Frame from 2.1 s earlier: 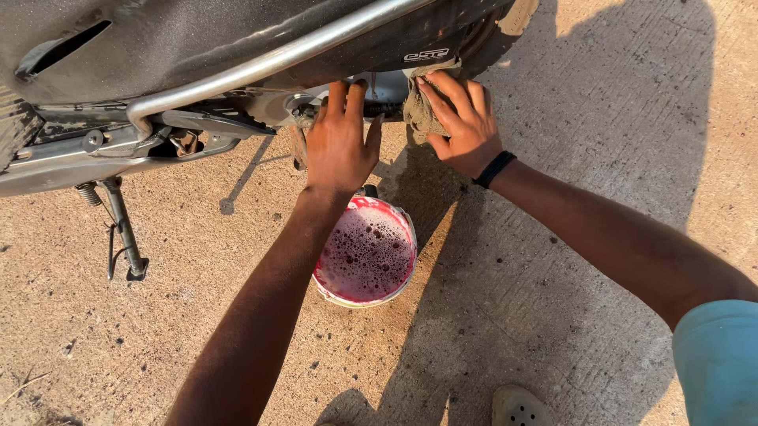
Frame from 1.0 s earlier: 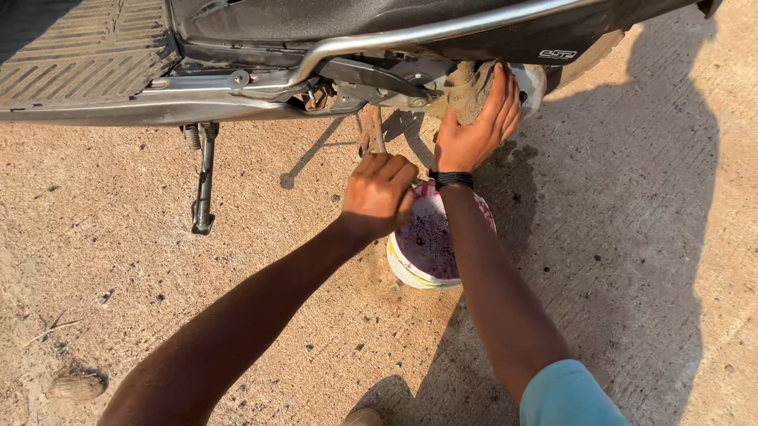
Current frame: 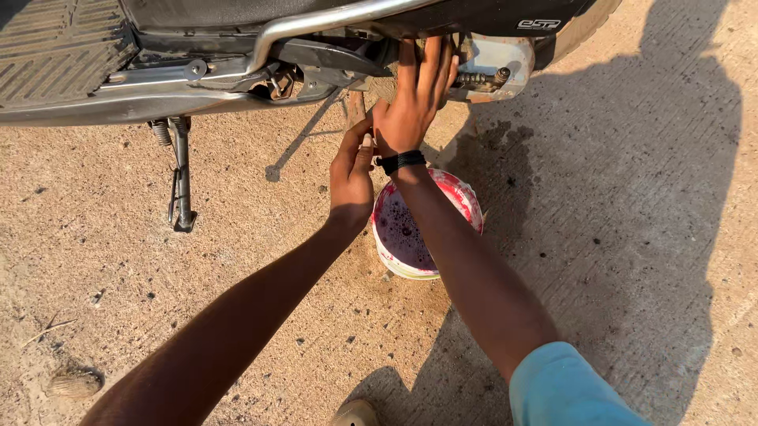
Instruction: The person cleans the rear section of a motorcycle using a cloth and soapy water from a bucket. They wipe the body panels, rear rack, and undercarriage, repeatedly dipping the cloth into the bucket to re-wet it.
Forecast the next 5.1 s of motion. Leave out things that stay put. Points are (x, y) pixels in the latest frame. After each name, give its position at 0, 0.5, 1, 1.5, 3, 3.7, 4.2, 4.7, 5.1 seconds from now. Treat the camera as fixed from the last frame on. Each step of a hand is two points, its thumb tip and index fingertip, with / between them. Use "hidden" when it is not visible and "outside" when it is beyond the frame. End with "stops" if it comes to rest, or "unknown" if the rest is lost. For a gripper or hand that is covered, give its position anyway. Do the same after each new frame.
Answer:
brown cleaning cloth: (397, 80) (370, 70) (384, 57) (415, 89) (431, 93) (496, 66) (519, 72) (451, 83) (580, 42)
left hand: (362, 121)/(365, 103) (336, 147)/(335, 135) (380, 204)/(384, 178) (341, 233)/(368, 198) (337, 230)/(354, 205) (462, 167)/(474, 127) (426, 137)/(428, 90) (429, 142)/(423, 95) (450, 126)/(458, 80)
right hand: (390, 73)/(397, 24) (380, 79)/(353, 61) (380, 99)/(360, 87) (426, 119)/(414, 106) (432, 113)/(425, 107) (506, 87)/(500, 79) (520, 99)/(514, 87) (455, 110)/(447, 104) (571, 83)/(561, 82)

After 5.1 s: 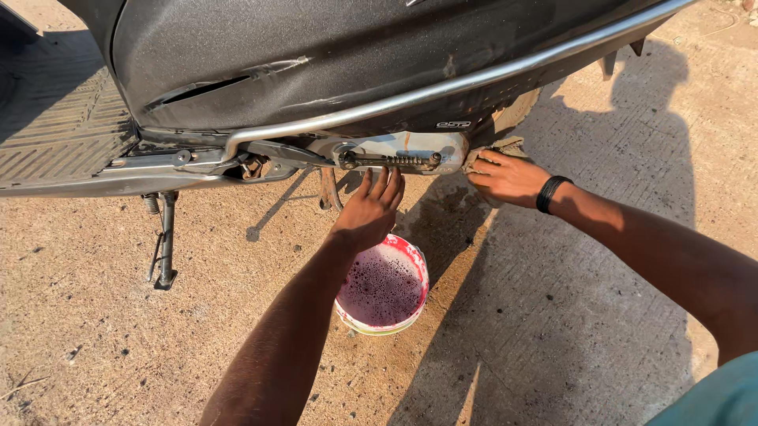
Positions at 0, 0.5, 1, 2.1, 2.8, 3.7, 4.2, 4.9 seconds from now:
brown cleaning cloth: (497, 156) (496, 166) (438, 167) (440, 179) (447, 179) (433, 169) (426, 164) (436, 158)
left hand: (394, 218)/(399, 182) (395, 194)/(416, 164) (416, 188)/(419, 152) (421, 192)/(420, 156) (424, 195)/(428, 156) (417, 188)/(423, 157) (412, 197)/(413, 157) (422, 201)/(419, 163)
right hand: (495, 187)/(487, 185) (506, 165)/(497, 162) (444, 170)/(453, 145) (461, 180)/(459, 171) (465, 175)/(467, 172) (449, 175)/(448, 152) (441, 162)/(442, 142) (450, 167)/(454, 145)

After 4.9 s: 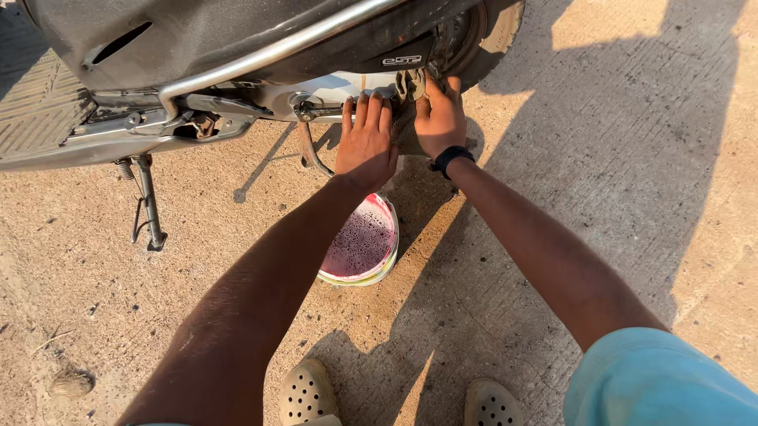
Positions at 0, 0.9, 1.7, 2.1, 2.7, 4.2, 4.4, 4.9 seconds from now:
brown cleaning cloth: (410, 92) (442, 93) (426, 177) (362, 238) (373, 244) (350, 174) (343, 178) (345, 194)
left hand: (397, 143)/(384, 102) (406, 120)/(382, 89) (383, 116)/(366, 85) (343, 170)/(358, 153) (369, 177)/(381, 164) (317, 151)/(290, 149) (287, 177)/(312, 189) (299, 167)/(326, 166)
right hand: (427, 100)/(427, 73) (454, 76)/(458, 83) (434, 173)/(416, 162) (370, 221)/(366, 208) (383, 242)/(378, 235) (361, 137)/(358, 131) (344, 148)/(341, 141) (361, 186)/(368, 174)

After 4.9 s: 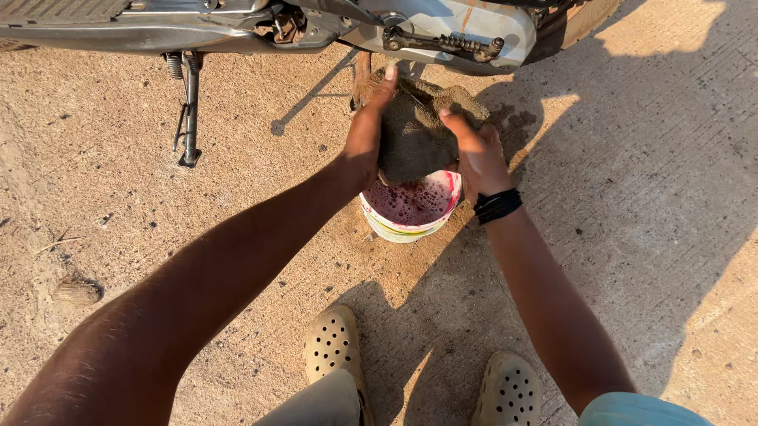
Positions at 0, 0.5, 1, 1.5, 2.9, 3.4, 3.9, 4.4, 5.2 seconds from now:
brown cleaning cloth: (418, 128) (430, 165) (437, 156) (434, 156) (518, 59) (450, 153) (567, 170) (529, 143) (469, 101)
left hand: (391, 81)/(402, 95) (438, 104)/(411, 118) (442, 133)/(424, 110) (425, 146)/(422, 138) outside unknown
right hand: (439, 123)/(445, 114) (456, 139)/(425, 135) (440, 142)/(429, 145) (423, 150)/(429, 164) (506, 87)/(506, 66) (477, 167)/(486, 128) (574, 174)/(589, 176) (446, 102)/(434, 91) (508, 101)/(484, 96)

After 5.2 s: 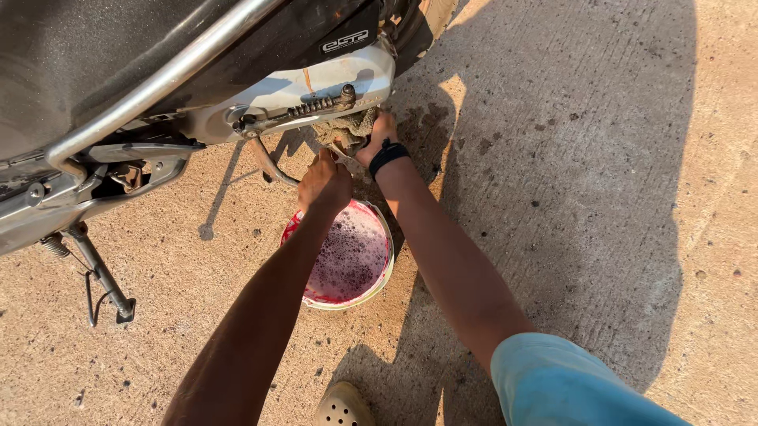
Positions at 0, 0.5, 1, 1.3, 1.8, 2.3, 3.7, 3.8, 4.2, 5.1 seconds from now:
brown cleaning cloth: (351, 125) (373, 65) hidden hidden hidden outside (356, 79) (366, 79) (370, 65) (368, 61)
left hand: (336, 169)/(329, 165) (353, 162)/(350, 172) (347, 166)/(344, 181) (335, 174)/(335, 185) (352, 165)/(354, 145) (398, 101)/(405, 76) (354, 175)/(359, 140) (350, 180)/(355, 146) (353, 188)/(360, 157) (345, 178)/(345, 153)
right hand: (384, 109)/(363, 113) (378, 36)/(392, 10) outside outside outside (418, 4)/outside (367, 96)/(356, 52) (377, 113)/(366, 71) (371, 55)/(394, 39) (359, 87)/(377, 48)

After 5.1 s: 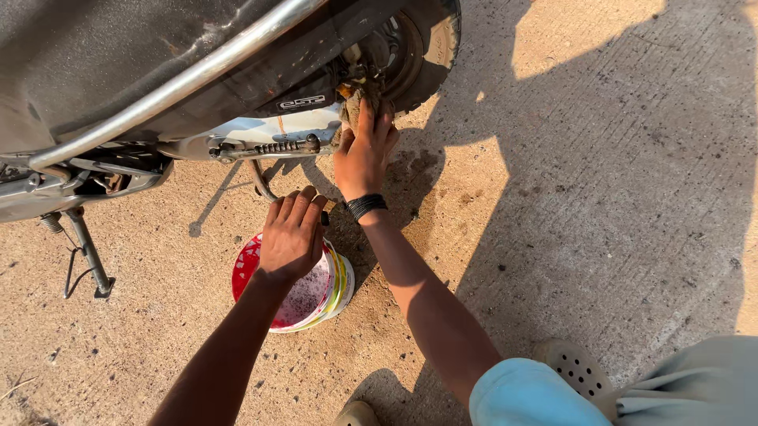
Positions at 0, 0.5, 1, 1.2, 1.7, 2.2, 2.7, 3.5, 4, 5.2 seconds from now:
brown cleaning cloth: (359, 106) (333, 135) (372, 196) (391, 222) (418, 188) (298, 182) (190, 169) (318, 195) (334, 167) (346, 202)
left hand: (317, 219)/(320, 196) (315, 224)/(321, 198) (300, 214)/(295, 180) (320, 193)/(302, 157) (333, 151)/(318, 133) (269, 235)/(257, 206) (183, 204)/(185, 184) (325, 255)/(299, 201) (295, 212)/(278, 178) (294, 214)/(283, 176)
right hand: (348, 130)/(368, 96) (352, 158)/(328, 114) (384, 207)/(370, 184) (401, 215)/(402, 193) (433, 180)/(438, 154) (308, 195)/(296, 177) (225, 188)/(192, 173) (355, 203)/(345, 178) (347, 165)/(323, 147) (349, 211)/(338, 212)

